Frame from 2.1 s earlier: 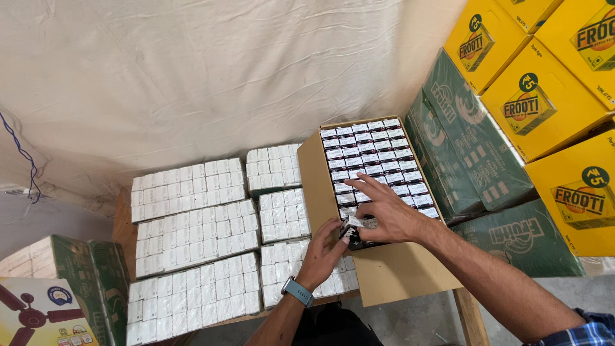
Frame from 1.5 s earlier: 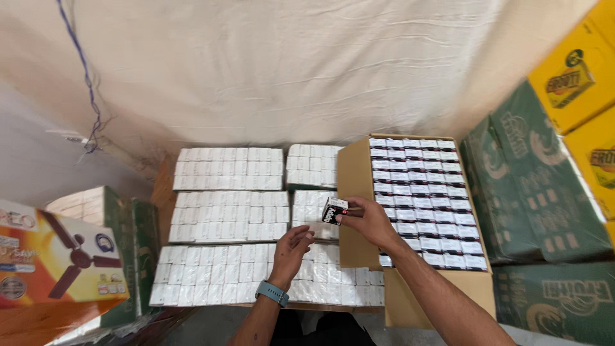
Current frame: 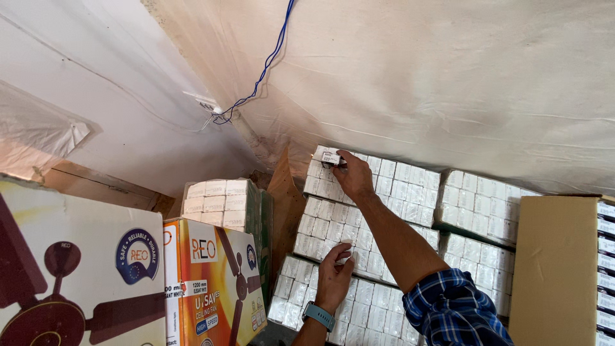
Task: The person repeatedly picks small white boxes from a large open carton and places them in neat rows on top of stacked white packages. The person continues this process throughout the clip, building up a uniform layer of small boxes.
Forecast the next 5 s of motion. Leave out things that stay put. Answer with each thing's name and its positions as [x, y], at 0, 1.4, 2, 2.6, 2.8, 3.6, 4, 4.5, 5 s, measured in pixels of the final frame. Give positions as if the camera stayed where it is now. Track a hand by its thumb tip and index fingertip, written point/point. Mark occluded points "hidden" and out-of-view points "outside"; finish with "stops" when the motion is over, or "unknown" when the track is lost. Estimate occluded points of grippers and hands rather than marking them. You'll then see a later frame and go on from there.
small black and white box: hidden outside outside outside outside [369, 189] [347, 162] stops
left hand: [351, 258]/[351, 245] outside outside [590, 343]/outside [576, 333]/outside [383, 304]/[377, 277] [374, 307]/[375, 282] [376, 307]/[375, 285] [400, 304]/[401, 284]
right hand: [335, 170]/[334, 155] outside outside outside outside/[607, 335] [371, 197]/[371, 183] [351, 171]/[352, 154] [353, 184]/[368, 157] [463, 286]/[469, 256]

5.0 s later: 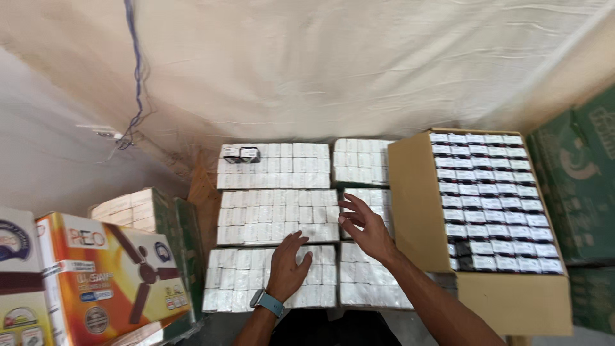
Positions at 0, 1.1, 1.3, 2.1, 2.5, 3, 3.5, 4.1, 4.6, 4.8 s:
small black and white box: [456, 232] [461, 232] [471, 231] [444, 224] [321, 190] [264, 154] stops
left hand: [309, 255]/[309, 239] [459, 253]/[460, 231] [476, 259]/[475, 226] [443, 228]/[434, 209] [321, 199]/[314, 183] [257, 158]/[258, 146] [258, 159]/[259, 147] [257, 162]/[260, 145] [336, 183]/[331, 165] [391, 221]/[390, 208]
right hand: [342, 219]/[345, 196] [466, 245]/[466, 230] [469, 245]/[477, 229] [460, 235]/[458, 217] [420, 224]/[422, 217] [357, 201]/[352, 195] [285, 179]/[282, 170] [288, 183]/[285, 173] [387, 213]/[384, 201] [456, 226]/[451, 216]

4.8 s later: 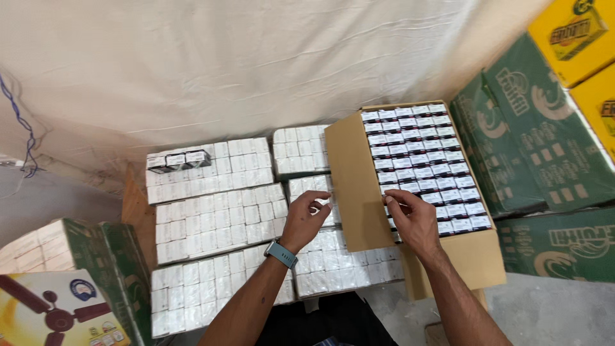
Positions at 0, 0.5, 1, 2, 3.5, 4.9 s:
small black and white box: [417, 199] [417, 199] [410, 197] [348, 186] [220, 153] [220, 154]
left hand: [331, 204]/[330, 192] [402, 214]/[400, 206] [401, 212]/[399, 199] [352, 194]/[341, 178] [214, 159]/[213, 144] [384, 209]/[386, 201]
right hand: [389, 199]/[384, 190] [409, 211]/[408, 196] [416, 205]/[418, 189] [399, 200]/[398, 194] [208, 172]/[221, 151] [440, 206]/[437, 193]

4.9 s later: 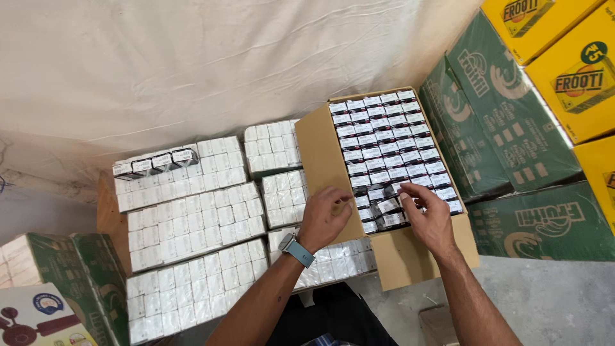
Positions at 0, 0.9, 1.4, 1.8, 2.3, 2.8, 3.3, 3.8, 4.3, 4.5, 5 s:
small black and white box: [388, 206] [390, 200] [362, 198] [286, 202] [214, 155] [208, 153] stops
small black and white box: [393, 220] [393, 220] [393, 220] [393, 220] [393, 220] [393, 220] [393, 220] [393, 220] [393, 220] [397, 218] [390, 206]
left hand: [348, 202]/[350, 195] [380, 212]/[375, 204] [358, 209]/[355, 187] [290, 213]/[282, 198] [210, 162]/[208, 149] [205, 159]/[203, 146] [209, 164]/[195, 137] [315, 211]/[313, 197] [395, 228]/[394, 218] [392, 225]/[387, 216] [387, 217]/[388, 203]
right hand: [404, 196]/[402, 183] [398, 208]/[392, 192] [371, 199]/[367, 182] [298, 206]/[294, 192] [229, 178]/[235, 165] [230, 176]/[233, 165] [243, 184]/[246, 172] [372, 200]/[365, 192] [414, 227]/[405, 221] [409, 227]/[401, 218] [395, 216]/[391, 192]

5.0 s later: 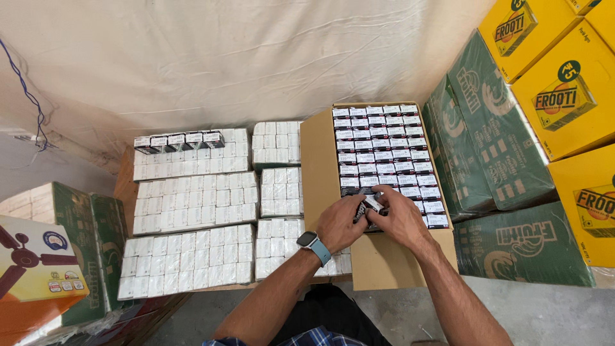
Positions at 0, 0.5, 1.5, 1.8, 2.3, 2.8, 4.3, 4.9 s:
small black and white box: [368, 207] [320, 189] [231, 138] [233, 140] [227, 137] stops
small black and white box: [349, 183] [349, 183] [349, 183] [349, 183] [349, 183] [349, 183] [320, 187] [240, 180]
left hand: [362, 215]/[366, 203] [318, 191]/[318, 176] [227, 143]/[227, 129] [228, 144]/[228, 131] [227, 144]/[224, 127] [292, 196]/[294, 187] [325, 196]/[319, 170] [244, 183]/[245, 169]
right hand: [369, 216]/[370, 194] [326, 198]/[325, 185] [239, 152]/[245, 137] [235, 158]/[247, 142] [273, 166]/[280, 149] [343, 204]/[339, 197] [330, 188]/[330, 179] [254, 194]/[254, 181]

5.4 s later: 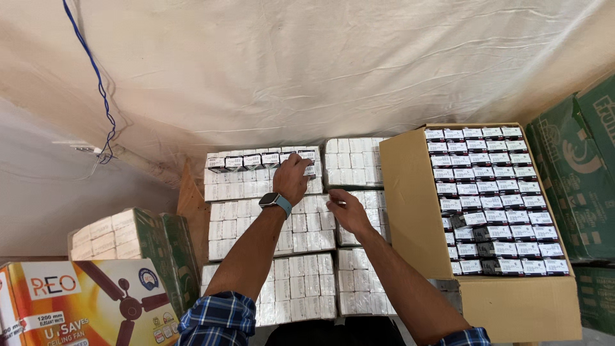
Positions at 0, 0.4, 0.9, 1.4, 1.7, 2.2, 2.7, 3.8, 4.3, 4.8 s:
small black and white box: [473, 219] [473, 219] [473, 219] [473, 219] [473, 219] [473, 228] [385, 220] [289, 171] stops
left hand: [306, 177]/[309, 164] [305, 173]/[309, 165] [316, 181]/[314, 173] [422, 225]/[419, 221] [461, 234]/[459, 231] [465, 240]/[466, 222] [389, 235]/[379, 216] [285, 179]/[287, 165] [285, 181]/[282, 171] [345, 210]/[345, 205]
right hand: [327, 201]/[329, 189] [345, 205]/[345, 194] [367, 214]/[365, 203] [469, 230]/[461, 223] [484, 230]/[483, 211] [481, 239]/[479, 220] [441, 236]/[435, 222] [327, 229]/[325, 223] [337, 232]/[335, 226] [411, 231]/[403, 238]

